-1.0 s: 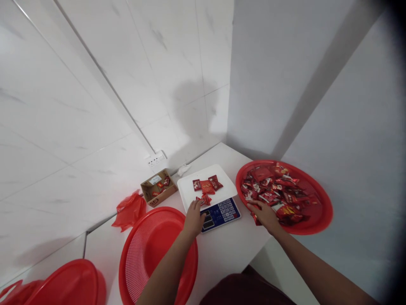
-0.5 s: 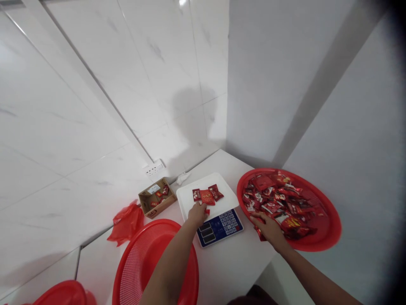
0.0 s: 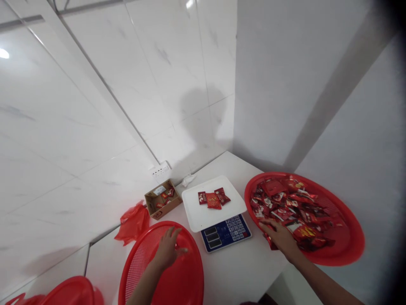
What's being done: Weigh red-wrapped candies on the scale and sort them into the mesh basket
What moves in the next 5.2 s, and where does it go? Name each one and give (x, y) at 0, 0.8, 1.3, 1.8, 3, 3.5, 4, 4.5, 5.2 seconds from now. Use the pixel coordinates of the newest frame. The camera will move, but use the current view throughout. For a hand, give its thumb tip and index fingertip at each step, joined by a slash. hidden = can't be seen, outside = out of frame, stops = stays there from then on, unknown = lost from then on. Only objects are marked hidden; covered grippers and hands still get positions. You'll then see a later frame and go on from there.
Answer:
bunch of red candies: (214, 199) (219, 193) (211, 195) hidden (162, 288) stops
red candy with gold label: (271, 242) (272, 244) (271, 243) (271, 242) (214, 199) stops
small orange-red candy: hidden hidden hidden hidden (227, 223) (215, 211) stops
left hand: (185, 246)/(183, 231) (224, 197)/(215, 191) (213, 198)/(209, 193) unknown
right hand: (260, 223)/(259, 221) (261, 221)/(259, 221) (261, 221)/(260, 222) (261, 222)/(260, 220) (220, 214)/(221, 213) (244, 201)/(246, 191) (271, 220)/(287, 209) (273, 217)/(280, 208) (295, 201)/(289, 198)

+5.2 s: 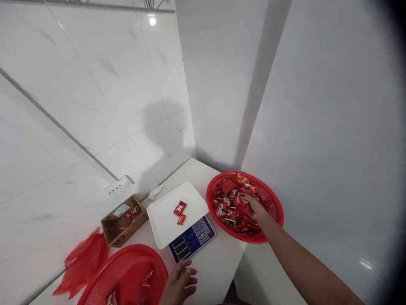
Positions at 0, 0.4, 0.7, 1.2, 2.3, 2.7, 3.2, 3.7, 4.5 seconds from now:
large red candy packet: (246, 206) (210, 254) (197, 271) (188, 275) (192, 295) (185, 293) (176, 237) (172, 214) (172, 214)
small orange-red candy: hidden hidden hidden (189, 239) (179, 218) stops
small red candy: hidden hidden hidden hidden (166, 261) (149, 257) stops
left hand: (191, 266)/(191, 263) (190, 247)/(195, 238) (184, 261)/(184, 249) (174, 265)/(177, 261) (185, 296)/(183, 284) (176, 296)/(172, 291) (153, 280)/(157, 277) (161, 295)/(164, 293) (171, 294)/(173, 290)
right hand: (241, 197)/(237, 194) (196, 239)/(192, 234) (185, 257)/(181, 253) (189, 232)/(192, 232) (192, 226)/(195, 227) (188, 253)/(188, 250) (177, 245)/(178, 245) (221, 233)/(220, 220) (223, 232)/(221, 221)

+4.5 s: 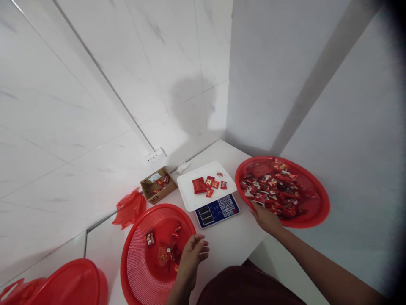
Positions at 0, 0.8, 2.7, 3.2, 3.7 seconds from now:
red mesh basket: (159, 255) (159, 255) hidden outside outside
red mesh basket: (67, 286) (67, 286) hidden hidden (154, 258)
small red and white candy: (219, 174) (221, 174) (208, 179) stops
right hand: (251, 208)/(249, 199) (216, 182)/(218, 174) (242, 201)/(244, 193) stops

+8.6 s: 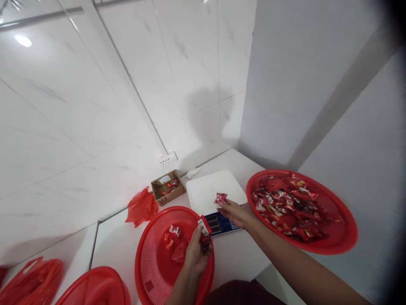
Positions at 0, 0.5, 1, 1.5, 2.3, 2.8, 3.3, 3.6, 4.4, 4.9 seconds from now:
red candy with white label: (204, 226) (217, 234) (201, 199) stops
small orange-red candy: hidden hidden hidden (220, 244) (221, 200) stops
red candy with gold lettering: hidden hidden hidden hidden hidden hidden hidden hidden (224, 230) (216, 206)
red candy with round white motif: hidden hidden hidden hidden hidden hidden hidden hidden (215, 243) (208, 251)
left hand: (200, 224)/(204, 227) (211, 237)/(214, 243) (212, 261)/(210, 257) (227, 248)/(224, 242) (224, 249)/(218, 249) (216, 242)/(216, 243) (216, 242)/(214, 243) (215, 241)/(213, 241) (215, 231)/(213, 225) (208, 239)/(205, 234)
right hand: (218, 203)/(219, 201) (217, 229)/(219, 229) (231, 221)/(230, 217) (224, 249)/(221, 251) (220, 251)/(218, 253) (272, 220)/(269, 212) (276, 220)/(273, 216) (287, 207)/(287, 205) (224, 235)/(218, 222) (217, 206)/(217, 198)

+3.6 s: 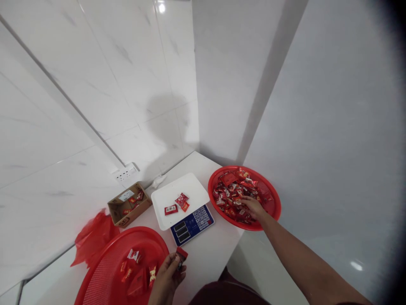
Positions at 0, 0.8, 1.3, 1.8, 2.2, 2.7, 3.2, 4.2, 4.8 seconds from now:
red candy with gold lettering: hidden (182, 245) (178, 216) (172, 215) stops
dark red candy: hidden hidden hidden hidden hidden (178, 265) (184, 239) (190, 200) (190, 200)
red candy with round white motif: hidden (177, 260) (171, 272) (170, 274) (177, 279) (179, 295) (176, 286) (179, 275) (187, 260)
small orange-red candy: hidden hidden hidden hidden hidden hidden hidden (176, 263) (167, 270)
left hand: (180, 255)/(179, 256) (178, 245)/(177, 238) (173, 256)/(171, 251) (172, 258)/(170, 252) (178, 262)/(177, 253) (180, 282)/(173, 250) (177, 271)/(177, 250) (178, 258)/(176, 251) (164, 264)/(162, 261)
right hand: (238, 199)/(238, 198) (186, 248)/(180, 234) (180, 215)/(181, 207) (176, 267)/(173, 259) (180, 274)/(181, 264) (183, 260)/(181, 257) (189, 232)/(192, 234) (180, 275)/(176, 258) (190, 257)/(192, 253)

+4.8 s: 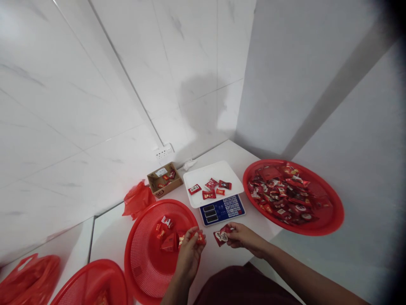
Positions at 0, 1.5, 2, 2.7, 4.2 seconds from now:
red candy with round white motif: (223, 236) (204, 186) stops
small orange-red candy: (200, 238) (217, 243) (215, 243) (245, 212) hidden
left hand: (199, 233)/(196, 230) (226, 249)/(215, 232) (226, 251)/(220, 241) (202, 239)/(196, 229) unknown
right hand: (223, 234)/(224, 232) (218, 245)/(216, 243) (217, 244)/(221, 245) (245, 208)/(245, 211) (261, 205)/(258, 202)

